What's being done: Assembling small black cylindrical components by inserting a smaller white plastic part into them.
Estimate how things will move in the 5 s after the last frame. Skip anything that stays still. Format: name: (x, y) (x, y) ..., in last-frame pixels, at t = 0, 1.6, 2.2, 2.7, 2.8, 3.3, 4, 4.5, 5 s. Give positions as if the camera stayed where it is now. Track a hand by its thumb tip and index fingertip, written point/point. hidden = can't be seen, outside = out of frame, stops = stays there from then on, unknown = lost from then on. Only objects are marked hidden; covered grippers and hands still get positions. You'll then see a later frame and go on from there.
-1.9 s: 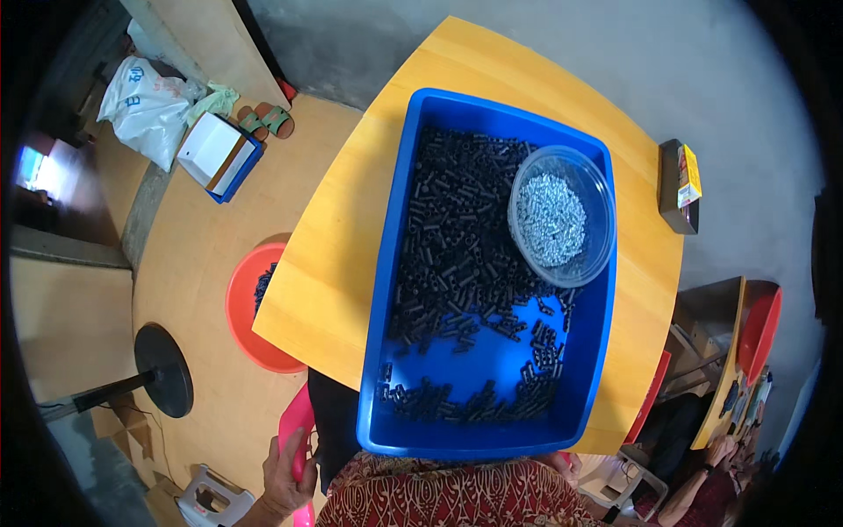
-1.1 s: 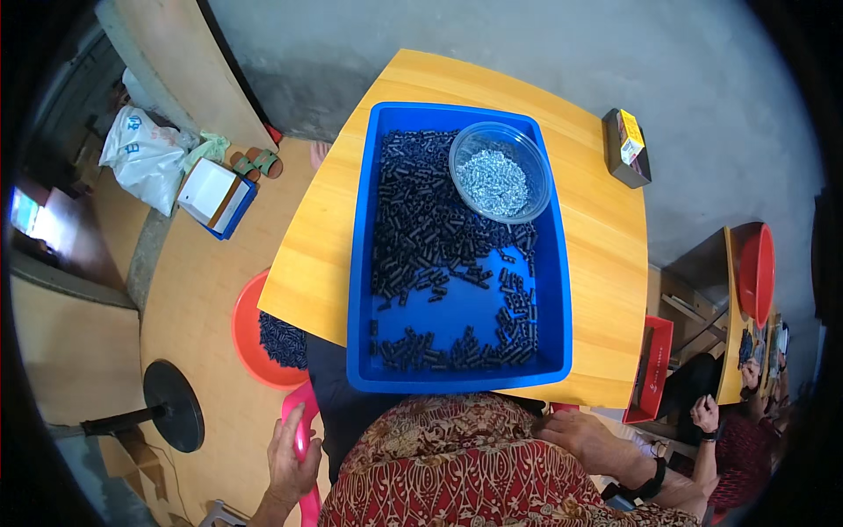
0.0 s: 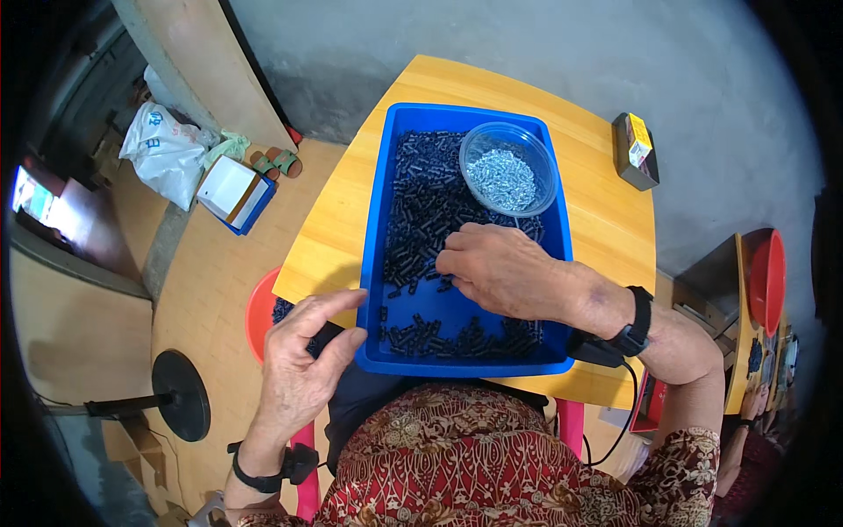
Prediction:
small black plastic piece: hidden (442, 314) (454, 318) (453, 301) (454, 301) (463, 303) (477, 306) (473, 303) (470, 304)
left hand: (357, 334)/(352, 294) (434, 324)/(435, 315) (447, 326)/(446, 314) (449, 309)/(448, 297) (445, 306)/(446, 296) (447, 296)/(447, 278) (471, 309)/(473, 307) stops
right hand: (458, 285)/(454, 276) (456, 325)/(443, 308) (466, 322)/(467, 311) (512, 289)/(504, 267) (530, 286)/(521, 269) (525, 303)/(510, 289) (487, 317)/(478, 297) (480, 317)/(479, 293) (479, 318)/(474, 292)

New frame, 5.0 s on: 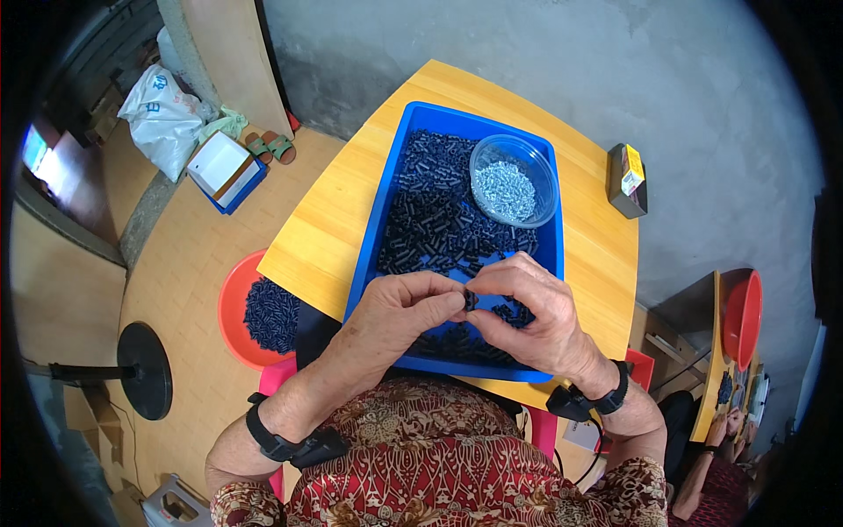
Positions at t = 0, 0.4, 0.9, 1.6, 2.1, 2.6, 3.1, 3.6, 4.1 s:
small black plastic piece: (468, 300) (443, 291) (413, 279) (435, 280) (449, 281) (437, 287) (425, 293) stops
left hand: (465, 303)/(470, 299) (466, 304)/(471, 298) (408, 290)/(410, 279) (414, 299)/(414, 281) (441, 294)/(439, 276) (441, 297)/(437, 280) (418, 303)/(418, 288) stops
right hand: (474, 316)/(475, 289) (470, 315)/(469, 291) (541, 242)/(540, 224) (507, 203)/(498, 193) (525, 209)/(516, 190) (521, 212)/(513, 188) (515, 193)/(509, 184) (516, 191)/(508, 182) (518, 194)/(515, 188)

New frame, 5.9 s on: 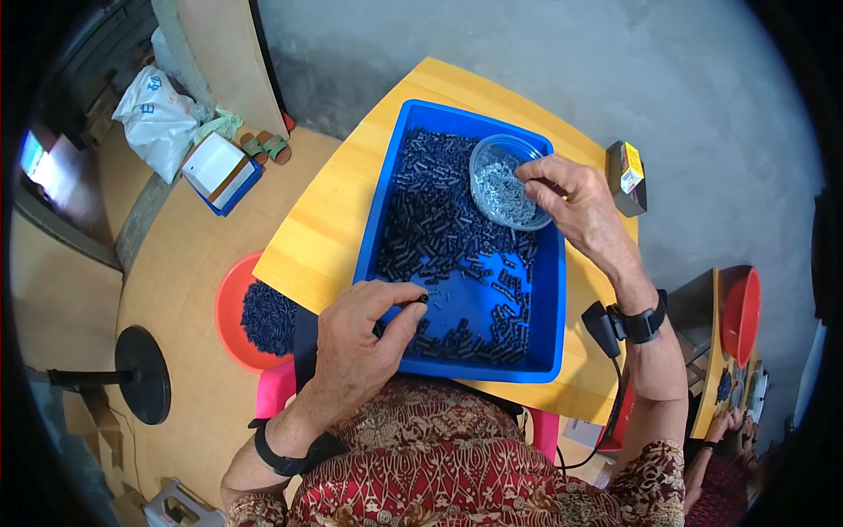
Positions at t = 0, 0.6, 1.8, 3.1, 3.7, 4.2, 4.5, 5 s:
small black plastic piece: (423, 299) (425, 299) (441, 303) (467, 308) (462, 302) (461, 301) (460, 300) (464, 293)
small silver pin: hidden hidden (461, 277) hidden (463, 300) hidden hidden hidden
left hand: (418, 310)/(416, 296) (421, 311)/(418, 297) (435, 314)/(434, 298) (467, 323)/(461, 309) (456, 314)/(456, 303) (457, 311)/(462, 305) stops
right hand: (531, 193)/(523, 176) (477, 285)/(470, 276) (479, 284)/(466, 276) (477, 308)/(471, 301) (466, 324)/(466, 292) (465, 315)/(466, 298) (465, 314)/(469, 298) (466, 307)/(472, 291)

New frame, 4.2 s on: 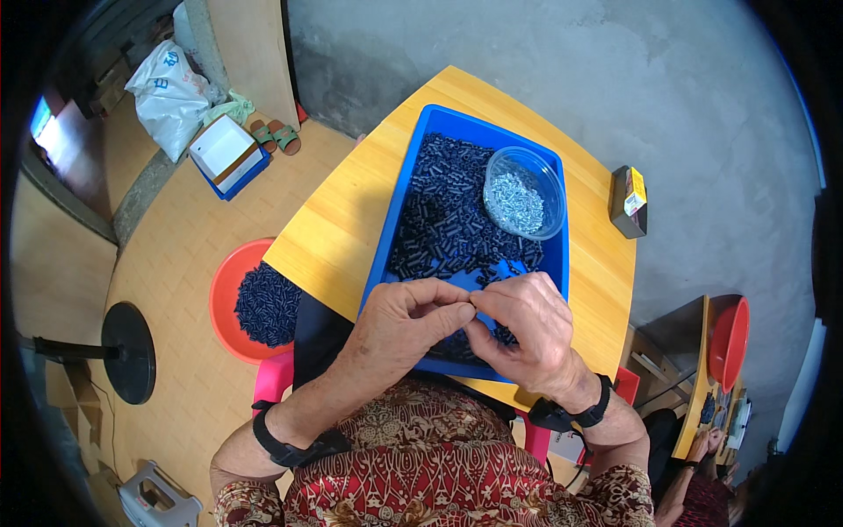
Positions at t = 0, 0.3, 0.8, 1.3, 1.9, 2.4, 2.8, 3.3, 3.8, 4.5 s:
small black plastic piece: (471, 302) (470, 301) (476, 295) (472, 295) (468, 294) (473, 290) (443, 261) (418, 264) (423, 266) (442, 272)
small silver pin: hidden hidden hidden hidden hidden hidden (443, 261) (419, 263) (424, 265) (442, 270)
left hand: (467, 312)/(471, 307) (467, 312)/(470, 307) (472, 307)/(475, 303) (470, 302)/(474, 294) (467, 306)/(462, 301) (473, 302)/(476, 295) (438, 277)/(441, 266) (412, 276)/(411, 265) (420, 277)/(417, 267) (436, 284)/(438, 268)
right hand: (473, 317)/(478, 299) (474, 316)/(481, 300) (477, 309)/(486, 293) (474, 308)/(478, 284) (470, 312)/(480, 294) (476, 305)/(486, 290) (485, 290)/(488, 253) (455, 292)/(455, 285) (451, 286)/(447, 278) (455, 303)/(459, 293)

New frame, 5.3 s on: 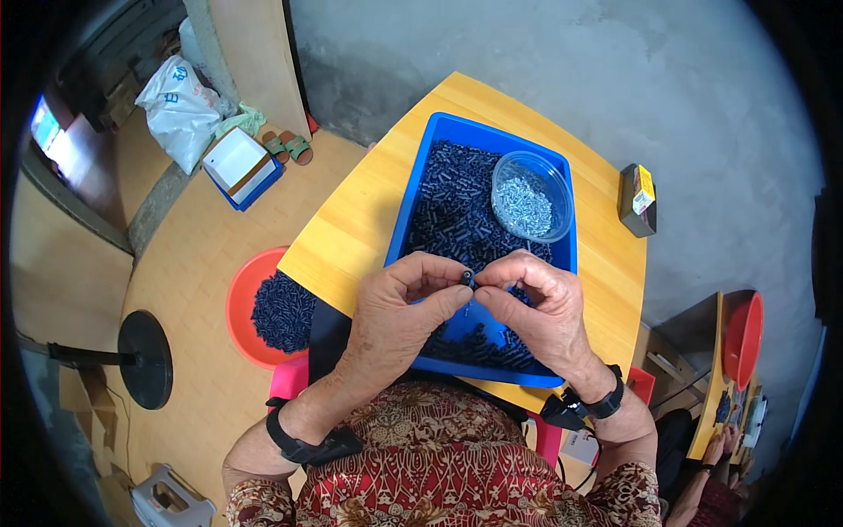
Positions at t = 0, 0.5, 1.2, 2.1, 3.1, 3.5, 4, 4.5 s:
small black plastic piece: (468, 277) (484, 280) (503, 293) (509, 298) stops
small black plastic piece: (473, 285) (500, 283) (513, 287) (512, 287) (510, 287) (510, 288) (506, 293) (509, 300)
left hand: (466, 292)/(463, 274) (479, 292)/(481, 276) (497, 307)/(499, 292) (504, 313)/(501, 297) (499, 310)/(499, 295) (500, 311)/(498, 297) (498, 313)/(496, 303) (501, 311)/(504, 304)
right hand: (477, 302)/(479, 285) (501, 287)/(503, 277) (519, 286)/(522, 278) (514, 285)/(513, 275) (516, 288)/(513, 285) (516, 292)/(518, 285) (508, 304)/(514, 292) (505, 311)/(514, 288)

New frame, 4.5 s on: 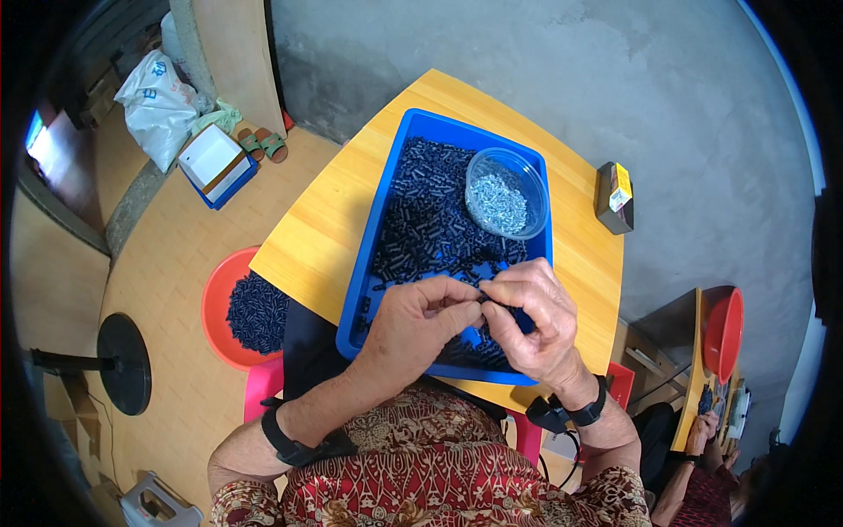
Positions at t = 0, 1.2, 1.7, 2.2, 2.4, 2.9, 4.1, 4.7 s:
small black plastic piece: (481, 299) (485, 293) (483, 303) (482, 301) (482, 300) (465, 290) hidden hidden
small black plastic piece: (485, 298) (487, 290) (486, 293) (485, 295) (484, 296) (467, 291) hidden hidden
left hand: (477, 309)/(480, 302) (478, 301)/(485, 299) (476, 303)/(479, 309) (470, 311)/(472, 316) (475, 301)/(480, 309) (453, 291)/(460, 294) (249, 264)/(257, 255) (382, 323)/(391, 310)
right hand: (481, 309)/(489, 286) (474, 312)/(487, 280) (483, 313)/(499, 300) (476, 320)/(494, 316) (479, 313)/(501, 307) (467, 308)/(480, 287) (494, 291)/(495, 285) (488, 285)/(488, 279)

